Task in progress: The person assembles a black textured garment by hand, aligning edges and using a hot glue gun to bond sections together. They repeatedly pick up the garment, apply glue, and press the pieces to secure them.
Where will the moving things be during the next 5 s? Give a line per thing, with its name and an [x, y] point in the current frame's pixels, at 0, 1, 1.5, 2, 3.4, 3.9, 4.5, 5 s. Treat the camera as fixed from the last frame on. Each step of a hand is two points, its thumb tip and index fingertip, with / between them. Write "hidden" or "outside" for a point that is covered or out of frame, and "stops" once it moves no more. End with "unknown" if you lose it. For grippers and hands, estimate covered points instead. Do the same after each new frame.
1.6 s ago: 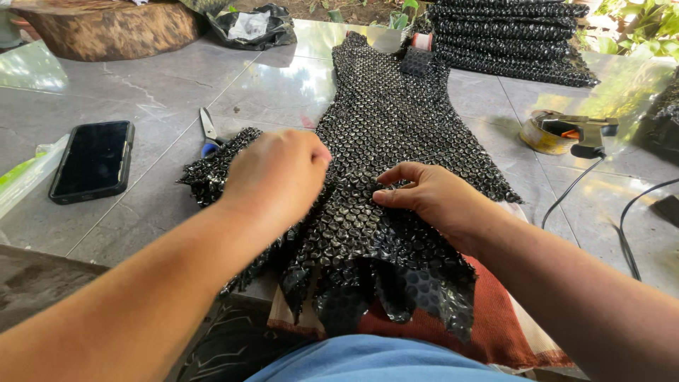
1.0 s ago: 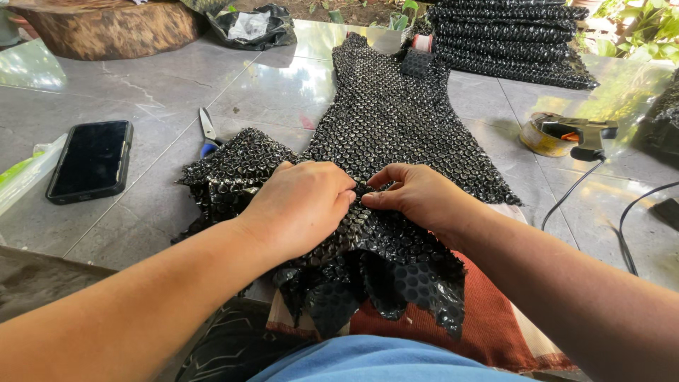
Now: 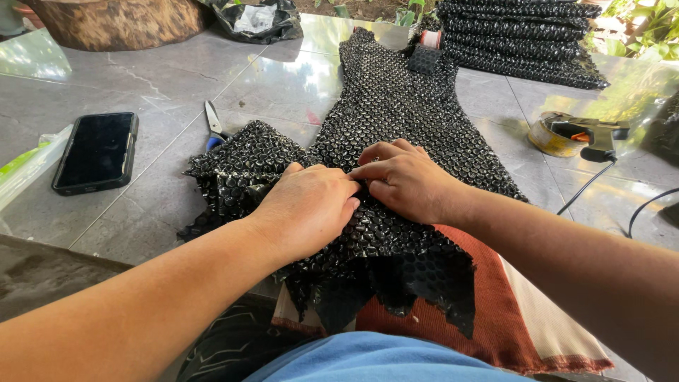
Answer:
left hand: [355, 206]/[351, 199] [353, 207]/[349, 201] [353, 207]/[346, 204] [352, 208]/[349, 203] [323, 155]/[343, 122] [315, 120]/[318, 105] [314, 160]/[319, 146] [318, 180]/[319, 162]
right hand: [373, 187]/[352, 176] [383, 153]/[365, 129] [376, 159]/[341, 122] [382, 148]/[344, 116] [367, 193]/[366, 189] [365, 176]/[358, 169] [344, 171]/[340, 164] [342, 188]/[340, 183]

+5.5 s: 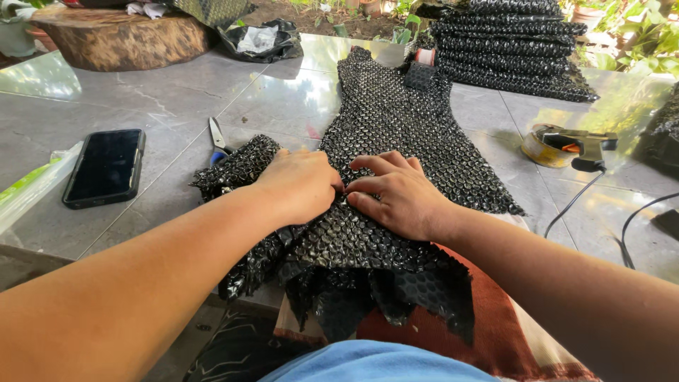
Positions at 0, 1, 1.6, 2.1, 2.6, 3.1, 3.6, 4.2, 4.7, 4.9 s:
left hand: [328, 191]/[337, 193] [327, 194]/[326, 169] [332, 197]/[343, 197] [325, 170]/[336, 167] [326, 183]/[356, 159] [381, 253]/[375, 185] [353, 237]/[365, 215] [353, 228]/[364, 223] [358, 182]/[338, 189] [358, 198]/[348, 196]
right hand: [353, 203]/[349, 195] [336, 217]/[338, 203] [354, 216]/[354, 202] [384, 168]/[379, 168] [388, 175]/[383, 176] [394, 188]/[384, 198] [392, 205]/[381, 206] [389, 198]/[382, 210] [398, 189]/[388, 198] [405, 192]/[395, 200]

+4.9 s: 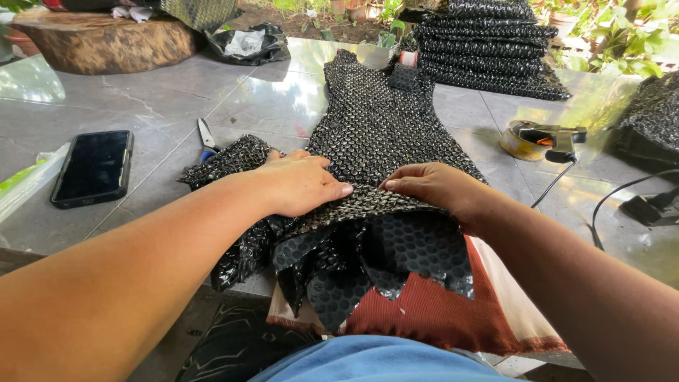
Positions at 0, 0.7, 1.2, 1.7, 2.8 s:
left hand: [348, 192]/[339, 191] [354, 189]/[343, 180] [331, 167]/[332, 161] [285, 145]/[281, 142] [283, 184]/[305, 182]
right hand: [393, 185]/[384, 194] [386, 189]/[380, 199] [371, 210]/[365, 203] [387, 172]/[396, 173] [352, 202]/[345, 201]

